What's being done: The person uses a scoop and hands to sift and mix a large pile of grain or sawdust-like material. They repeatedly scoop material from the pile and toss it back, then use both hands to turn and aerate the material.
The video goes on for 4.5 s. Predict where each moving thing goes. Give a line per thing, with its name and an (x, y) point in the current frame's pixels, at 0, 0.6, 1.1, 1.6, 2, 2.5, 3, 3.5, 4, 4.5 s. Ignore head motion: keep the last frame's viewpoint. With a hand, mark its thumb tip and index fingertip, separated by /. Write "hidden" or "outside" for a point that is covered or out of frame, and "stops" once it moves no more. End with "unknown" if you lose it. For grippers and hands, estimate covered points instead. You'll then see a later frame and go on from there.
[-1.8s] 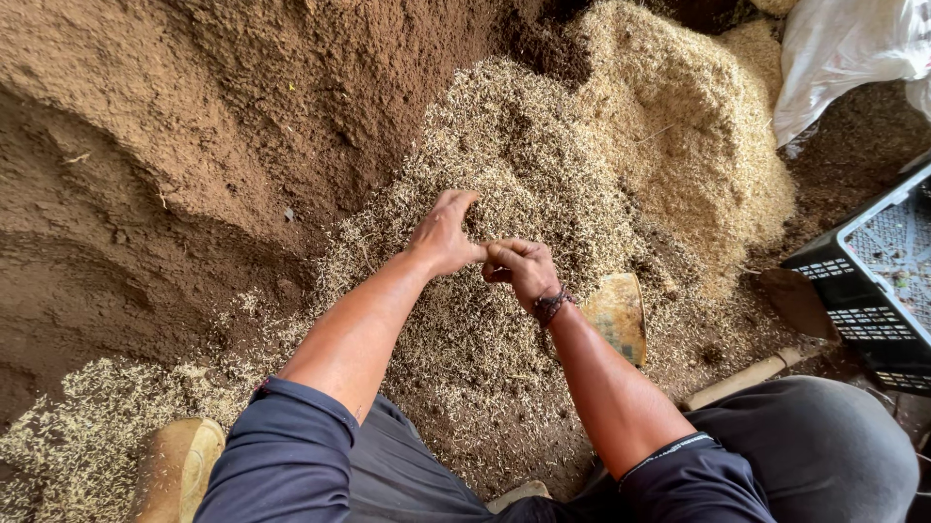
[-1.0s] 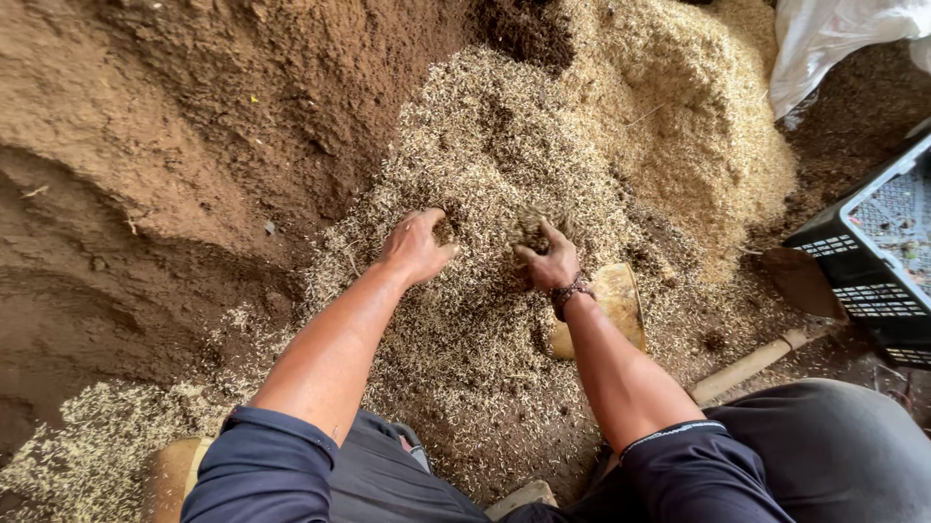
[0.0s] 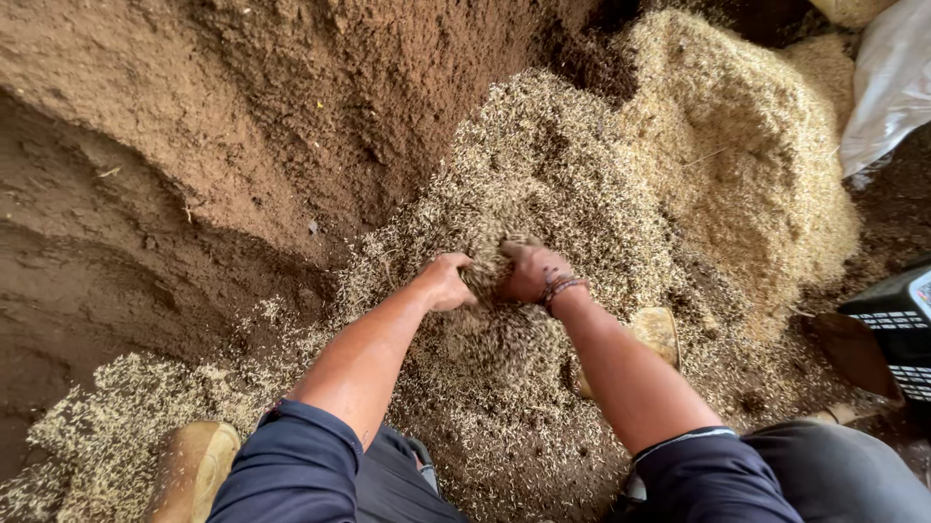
left hand: (481, 297)/(472, 264) (490, 284)/(459, 219) (494, 274)/(463, 226) (474, 265)/(458, 221) (467, 266)/(457, 227) (466, 268)/(456, 235) (466, 266)/(454, 228) (468, 259)/(456, 223) (471, 248)/(452, 220) (463, 262)/(443, 225)
right hand: (499, 284)/(505, 256) (511, 195)/(522, 164) (530, 194)/(537, 151) (590, 103)/(606, 90) (547, 153)/(555, 124) (611, 122)/(653, 126) (538, 69)/(554, 58) (632, 97)/(648, 104) (589, 79)/(618, 47) (527, 217)/(517, 168)

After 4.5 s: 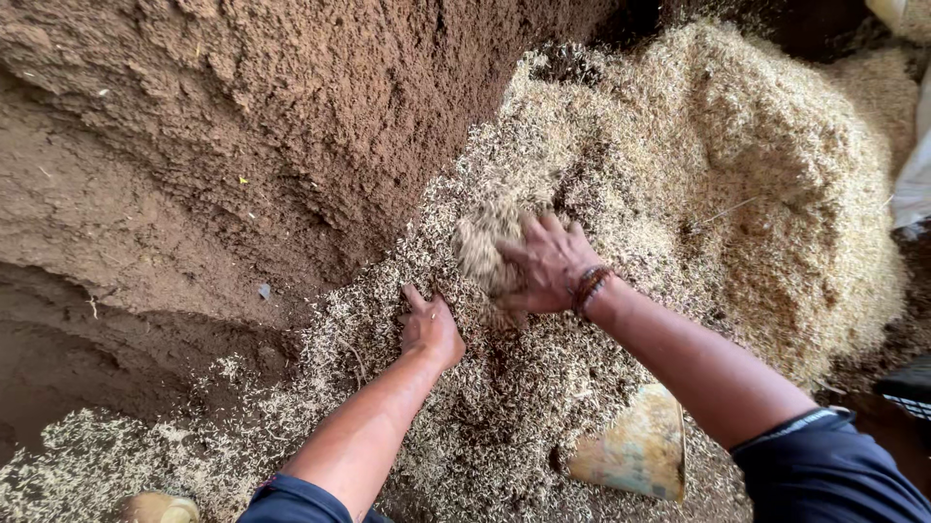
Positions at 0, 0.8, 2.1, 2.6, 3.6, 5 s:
left hand: (437, 330)/(420, 283) (435, 301)/(406, 302) (439, 320)/(404, 305) (441, 340)/(412, 286) (424, 352)/(425, 318) (427, 404)/(415, 346)
right hand: (504, 303)/(501, 236) (558, 298)/(581, 257) (592, 258)/(600, 236) (586, 250)/(629, 242) (499, 353)/(555, 293) (454, 381)/(509, 316)

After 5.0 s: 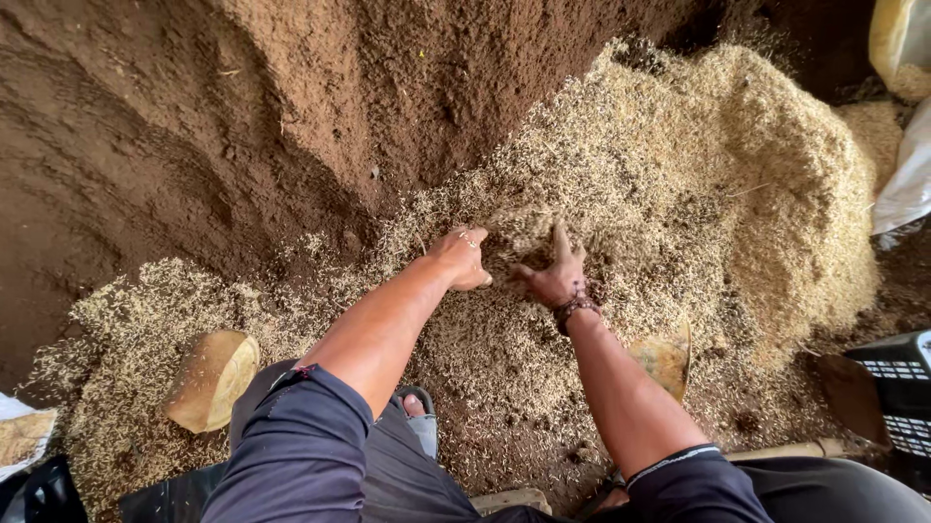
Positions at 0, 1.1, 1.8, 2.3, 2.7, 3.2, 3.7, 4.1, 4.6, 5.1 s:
yellow plastic tub scoop with faded blue label: (659, 366) (659, 366) (659, 366) (659, 366) (659, 366) (659, 366) (633, 345) (792, 331) (801, 292) (801, 292)
left hand: (489, 282)/(480, 236) (497, 276)/(503, 233) (533, 272)/(486, 237) (543, 255)/(507, 225) (536, 285)/(522, 260) (542, 333)/(563, 284) (561, 338)/(562, 281) (563, 346)/(567, 297) (610, 361)/(602, 324) (589, 350)/(574, 326)
right hand: (513, 267)/(568, 217) (527, 280)/(573, 223) (577, 264)/(592, 247) (562, 241)/(563, 209) (619, 240)/(617, 237) (636, 269)/(661, 253) (648, 336)/(683, 327) (863, 338)/(847, 356) (713, 415)/(720, 409) (673, 359)/(722, 358)

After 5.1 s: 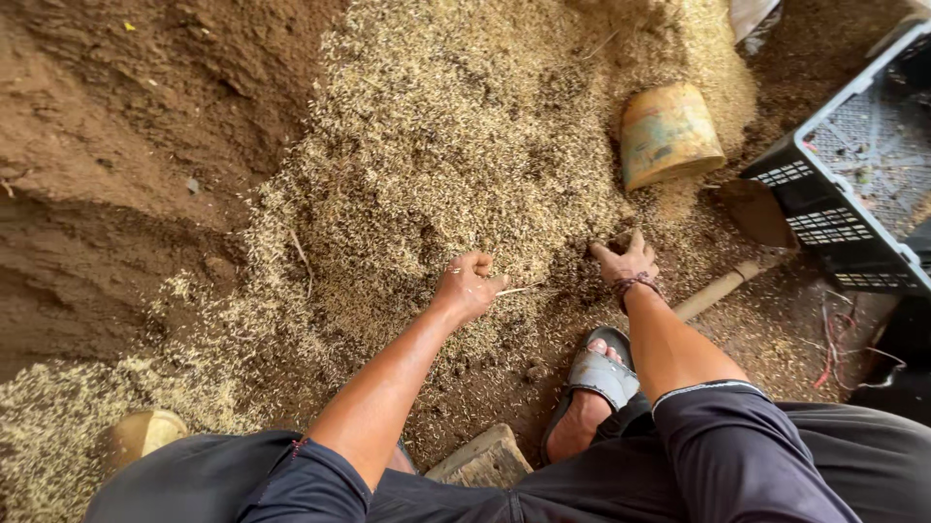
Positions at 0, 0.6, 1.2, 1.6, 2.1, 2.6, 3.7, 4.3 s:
left hand: (507, 281)/(487, 262) (497, 263)/(482, 253) (500, 296)/(480, 278) (521, 382)/(549, 360) (526, 349)/(525, 333) (494, 271)/(485, 270) (427, 295)/(391, 296) (468, 393)/(431, 375)
right hand: (596, 246)/(639, 224) (551, 194)/(542, 206) (524, 171)/(510, 151) (594, 171)/(580, 179) (566, 265)/(582, 252) (520, 233)/(518, 237) (527, 181)/(531, 174) (555, 293)/(569, 281)

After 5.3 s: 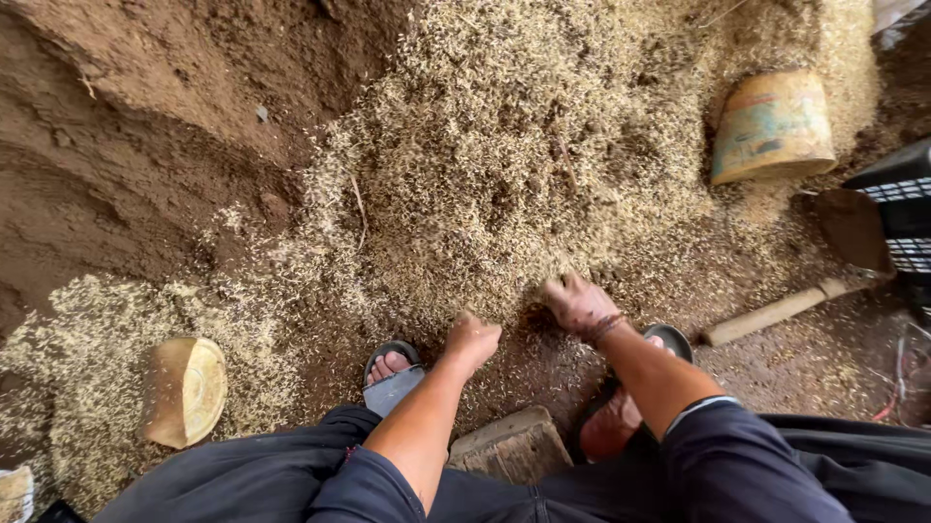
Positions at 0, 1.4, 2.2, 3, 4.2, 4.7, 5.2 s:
left hand: (490, 336)/(472, 324) (501, 232)/(501, 236) (390, 236)/(358, 222) (397, 227)/(398, 228) (510, 184)/(494, 164) (531, 324)/(515, 322) (505, 349)/(515, 345)
right hand: (556, 292)/(542, 284) (549, 156)/(552, 151) (604, 137)/(606, 131) (573, 299)/(576, 291) (557, 54)/(583, 67) (575, 290)/(617, 284) (571, 255)/(566, 261)

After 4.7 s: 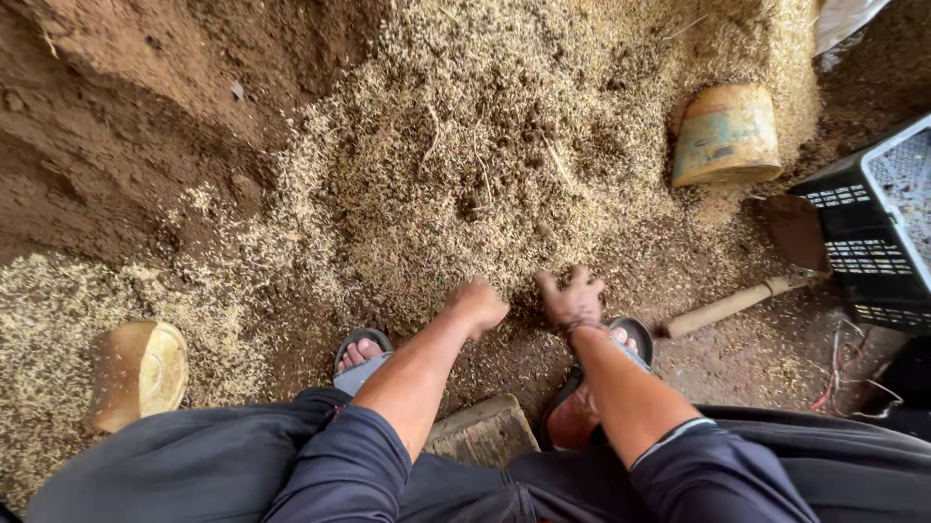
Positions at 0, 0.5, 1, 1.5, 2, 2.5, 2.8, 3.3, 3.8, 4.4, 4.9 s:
left hand: (498, 307)/(481, 306) (472, 333)/(481, 330) (463, 251)/(469, 261) (336, 215)/(301, 187) (364, 208)/(367, 210) (400, 226)/(386, 258) (388, 189)/(403, 209) (316, 110)/(331, 118) (413, 214)/(401, 247) (419, 119)/(433, 122) (326, 184)/(299, 212)
right hand: (540, 273)/(578, 270) (536, 241)/(531, 246) (475, 182)/(492, 137) (570, 142)/(570, 139) (590, 232)/(590, 244) (552, 223)/(547, 244) (554, 185)/(548, 218) (595, 73)/(591, 96) (552, 203)/(576, 208) (567, 113)/(543, 144) (583, 159)/(617, 158)

